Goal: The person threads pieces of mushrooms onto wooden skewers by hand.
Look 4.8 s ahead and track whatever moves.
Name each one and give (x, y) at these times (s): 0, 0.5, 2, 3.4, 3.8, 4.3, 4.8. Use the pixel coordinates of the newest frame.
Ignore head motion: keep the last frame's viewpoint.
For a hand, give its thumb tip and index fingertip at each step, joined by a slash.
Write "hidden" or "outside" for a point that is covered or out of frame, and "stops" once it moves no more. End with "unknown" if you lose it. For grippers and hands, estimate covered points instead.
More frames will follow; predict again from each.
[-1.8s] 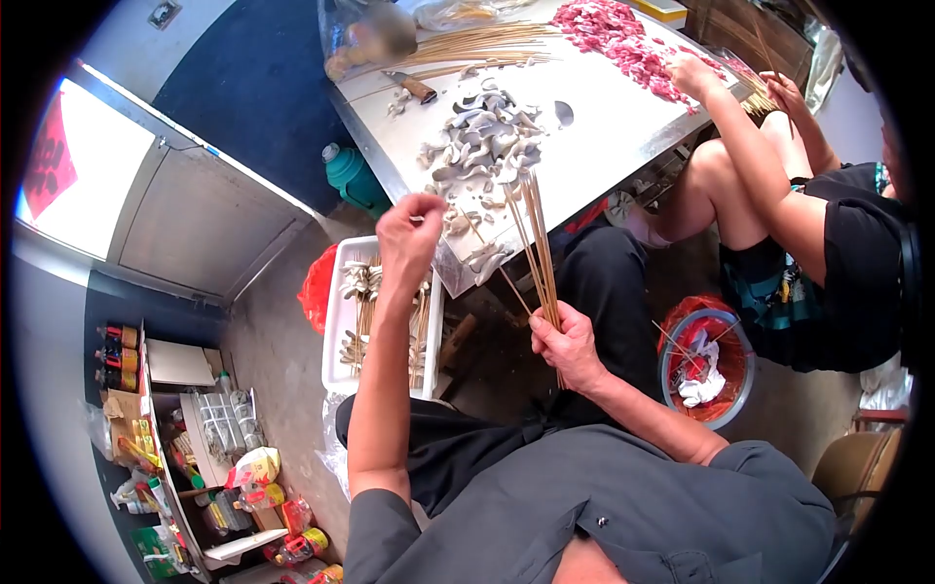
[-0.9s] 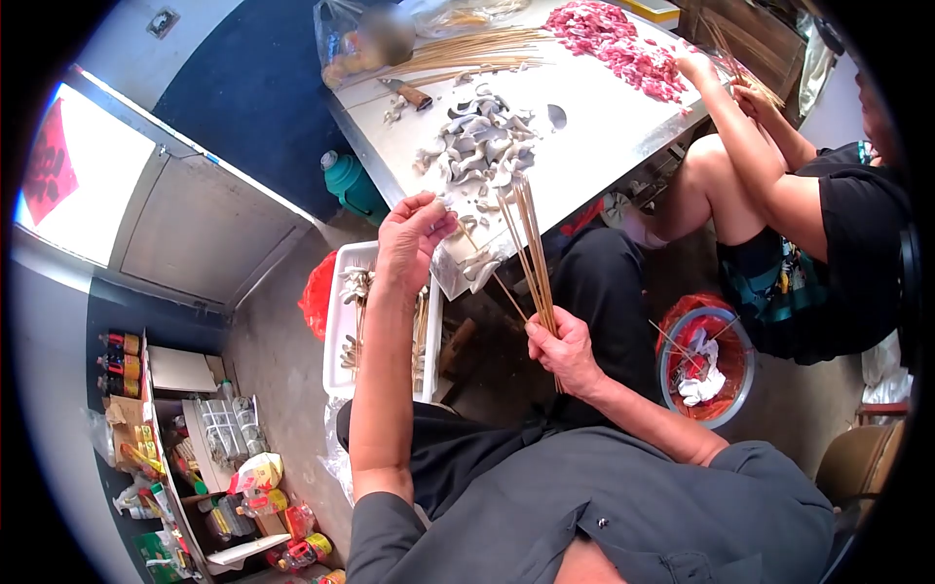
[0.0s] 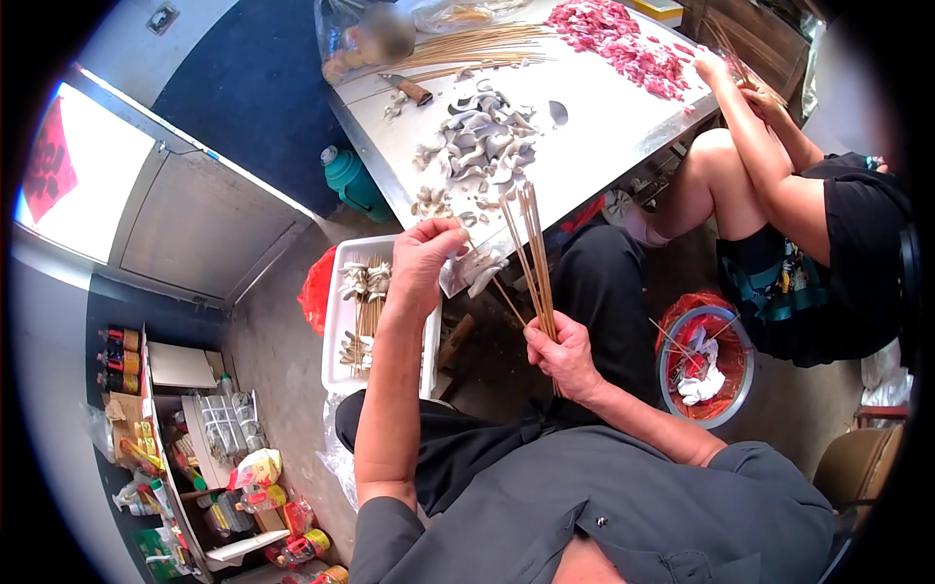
bundle of wooden skewers: (539, 285) (563, 267) (543, 283) (563, 285) (554, 287) (552, 289) (570, 267)
skewer loaded with mushrooms: (486, 270) (511, 240) (490, 264) (513, 262) (502, 266) (502, 269) (518, 238)
oyster mushroom piece: (462, 245) (499, 229) hidden hidden hidden hidden hidden
oyster mushroom piece: hidden (473, 168) (461, 222) (499, 248) hidden hidden hidden
oyster mushroom piece: hidden hidden hidden (470, 207) (465, 229) (464, 239) (505, 221)
left hand: (461, 230)/(461, 230) (471, 173)/(472, 160) (451, 211)/(449, 213) (474, 190)/(473, 188) (467, 208)/(464, 202) (469, 214)/(460, 213) (491, 179)/(487, 179)
right hand: (529, 330)/(531, 334) (547, 305)/(547, 311) (534, 325)/(535, 329) (551, 324)/(549, 328) (544, 328)/(543, 332) (542, 330)/(542, 333) (553, 306)/(551, 310)

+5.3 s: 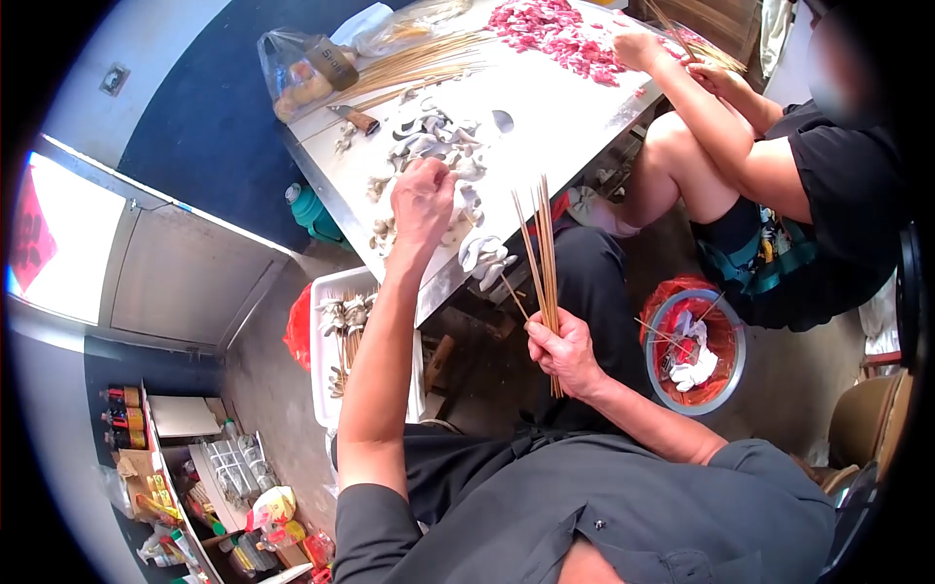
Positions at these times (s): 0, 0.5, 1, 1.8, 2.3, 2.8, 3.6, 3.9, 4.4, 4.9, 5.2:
bundle of wooden skewers: (546, 283) (535, 288) (523, 292) (527, 287) (527, 281) (531, 269) (529, 273) stops
skewer loaded with mushrooms: (491, 261) (479, 270) (467, 278) (470, 268) (471, 264) (497, 284) (490, 292) stops
oyster mushroom piece: (446, 169) (431, 218) (434, 229) (444, 240) (453, 250) (483, 269) (473, 277) (473, 279) (473, 271) hidden hidden
oyster mushroom piece: hidden hidden hidden hidden hidden hidden hidden (413, 176) (430, 230) (452, 245) (452, 246)
left hand: (453, 175)/(447, 175) (424, 226)/(421, 212) (424, 237)/(423, 226) (437, 226)/(437, 226) (447, 232)/(440, 231) (484, 256)/(475, 259) (435, 161)/(427, 162) (422, 179)/(417, 187) (438, 229)/(434, 222) (453, 244)/(449, 239) (453, 249)/(448, 242)

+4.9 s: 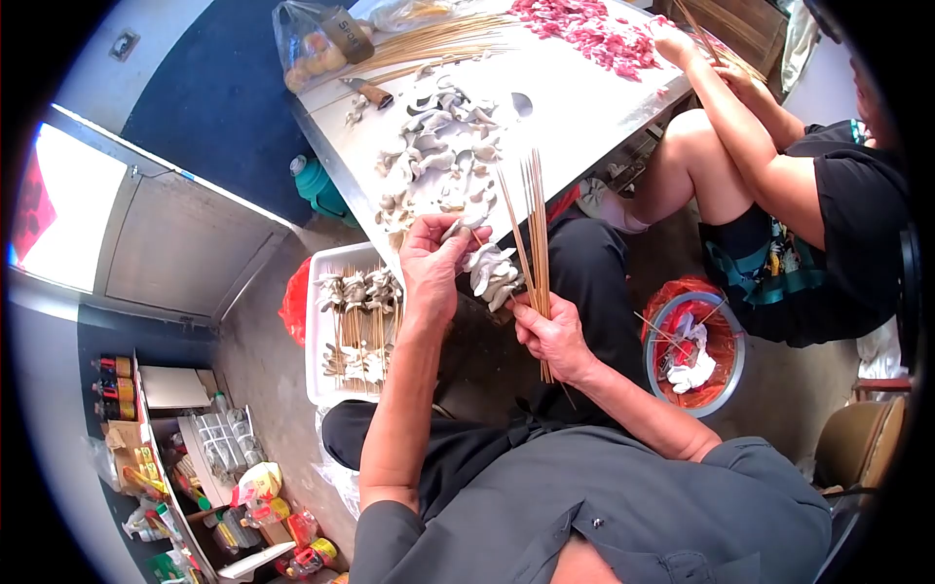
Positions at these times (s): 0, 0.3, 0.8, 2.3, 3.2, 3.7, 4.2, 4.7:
bundle of wooden skewers: (539, 264) (538, 265) (537, 265) (480, 359) (452, 377) (464, 366) stops
skewer loaded with mushrooms: (495, 276) (494, 275) (496, 283) (372, 375) (372, 360) (377, 362) (373, 368) (372, 368)
oyster mushroom piece: (463, 225) (463, 226) (479, 263) hidden hidden hidden hidden hidden
left hand: (465, 225)/(461, 219) (464, 229)/(460, 222) (472, 260)/(468, 253) (340, 356)/(338, 341) (363, 362)/(359, 350) (373, 358)/(366, 349) (360, 361)/(353, 354) (360, 362)/(352, 357)

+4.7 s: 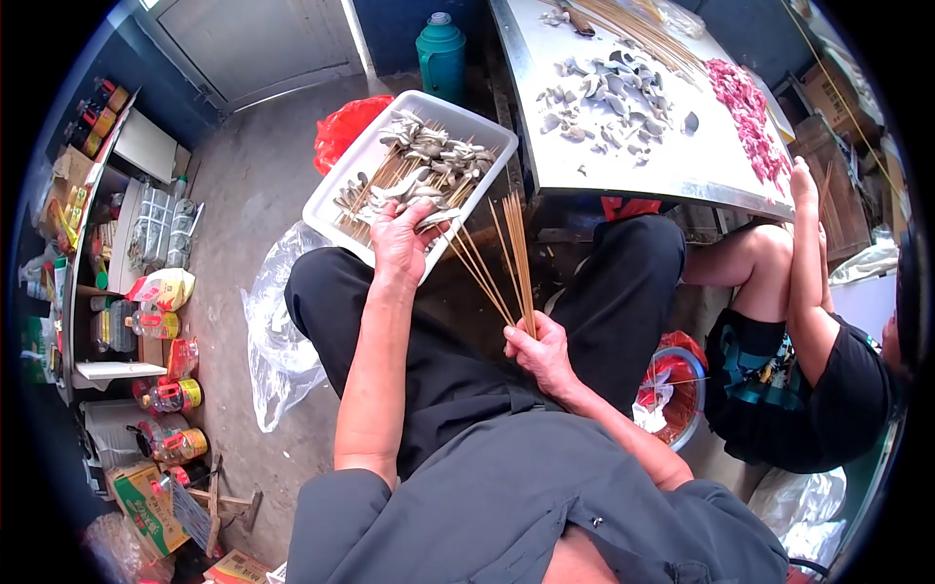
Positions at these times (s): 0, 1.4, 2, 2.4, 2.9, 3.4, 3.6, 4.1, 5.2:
bundle of wooden skewers: (523, 280) (531, 274) (538, 273) (545, 276) (535, 274) (540, 280) (536, 280) (538, 280) (512, 254)
skewer loaded with mushrooms: (435, 215) (442, 218) (462, 222) (480, 235) (468, 237) (476, 247) (472, 248) (487, 259) (485, 255)
left hand: (427, 201)/(417, 190) (431, 202)/(423, 187) (456, 212)/(447, 194) (477, 224)/(472, 207) (442, 201)/(443, 200) (454, 215)/(453, 213) (453, 213)/(452, 213) (471, 226)/(470, 224) (472, 225)/(471, 222)
right hand: (509, 328)/(517, 333) (515, 320)/(517, 325) (519, 321)/(522, 327) (523, 318)/(525, 325) (517, 319)/(519, 325) (520, 324)/(523, 330) (518, 325)/(521, 330) (519, 326)/(523, 332) (503, 289)/(501, 289)

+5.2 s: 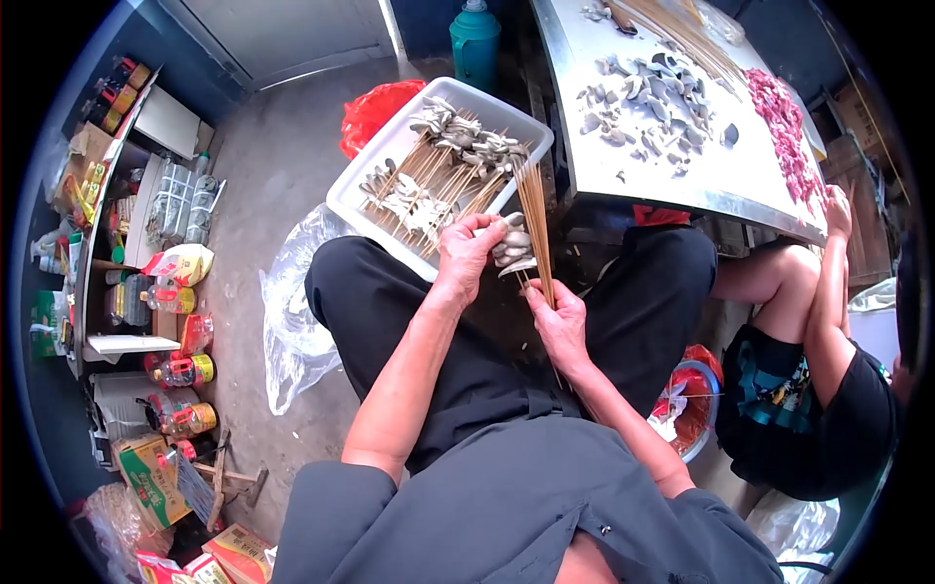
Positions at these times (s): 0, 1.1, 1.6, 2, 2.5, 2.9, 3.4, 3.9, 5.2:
bundle of wooden skewers: (542, 255) (546, 268) (534, 276) (527, 277) (542, 263) (529, 261) (506, 260) (510, 274) (528, 267)
skewer loaded with mushrooms: (514, 254) (528, 275) (477, 229) (465, 240) (452, 219) (452, 219) (452, 219) hidden hidden
left hand: (503, 223)/(502, 219) (524, 246)/(524, 249) (441, 196)/(436, 186) (462, 239)/(495, 223) (377, 181)/(374, 162) (400, 173)/(376, 157) (395, 178)/(390, 173) (457, 135)/(451, 136) (656, 84)/(661, 76)
right hand: (531, 291)/(528, 291) (531, 296)/(526, 304) (528, 316)/(524, 325) (526, 319)/(523, 332) (536, 301)/(529, 308) (524, 296)/(521, 307) (514, 294)/(510, 309) (522, 306)/(523, 324) (540, 308)/(544, 299)

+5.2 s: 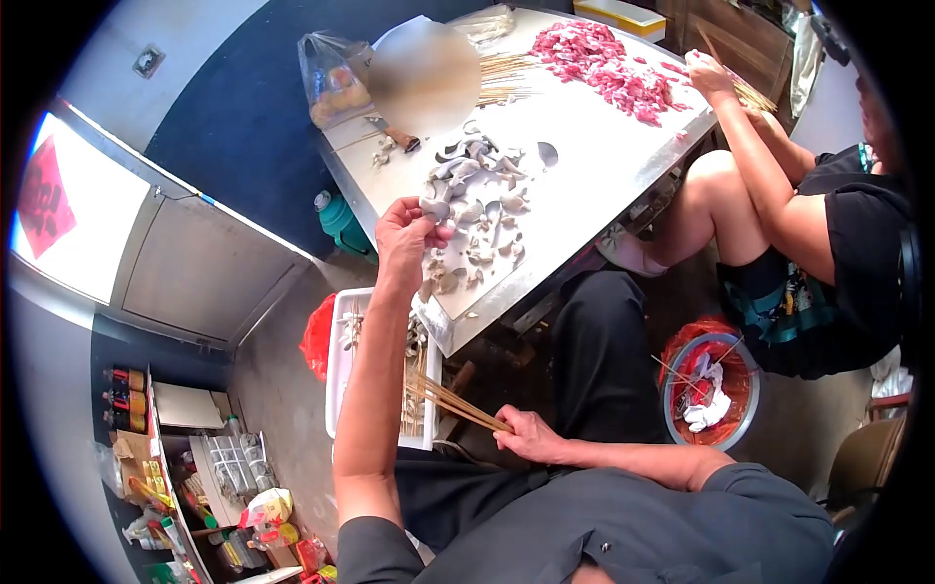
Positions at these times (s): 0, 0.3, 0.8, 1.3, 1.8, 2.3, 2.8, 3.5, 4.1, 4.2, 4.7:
bundle of wooden skewers: (470, 412) (476, 414) (493, 400) (493, 384) (491, 393) (495, 392) (498, 390) (537, 350) (549, 348) stops
wooden skewer: hidden hidden (465, 414) (458, 394) (461, 395) (458, 403) (458, 403) (476, 350) (495, 341) stops
gray oyster mushroom cap: (434, 209) (423, 229) (347, 310) (390, 361) (404, 366) (407, 370) (413, 372) (461, 349) (482, 335) stops
left hand: (432, 215)/(431, 201) (411, 231)/(407, 223) (328, 305)/(339, 303) (373, 362)/(383, 349) (388, 365)/(396, 365) (389, 372)/(399, 370) (394, 374)/(403, 372) (416, 258)/(402, 247) (444, 255)/(434, 248) (436, 255)/(426, 252) (445, 276)/(439, 263)
right hand: (498, 434)/(500, 424) (497, 438)/(504, 430) (509, 434)/(513, 435) (501, 429)/(509, 424) (500, 432)/(510, 428) (500, 427)/(509, 430) (500, 428)/(507, 430) (519, 395)/(523, 400) (531, 389)/(535, 395) stops

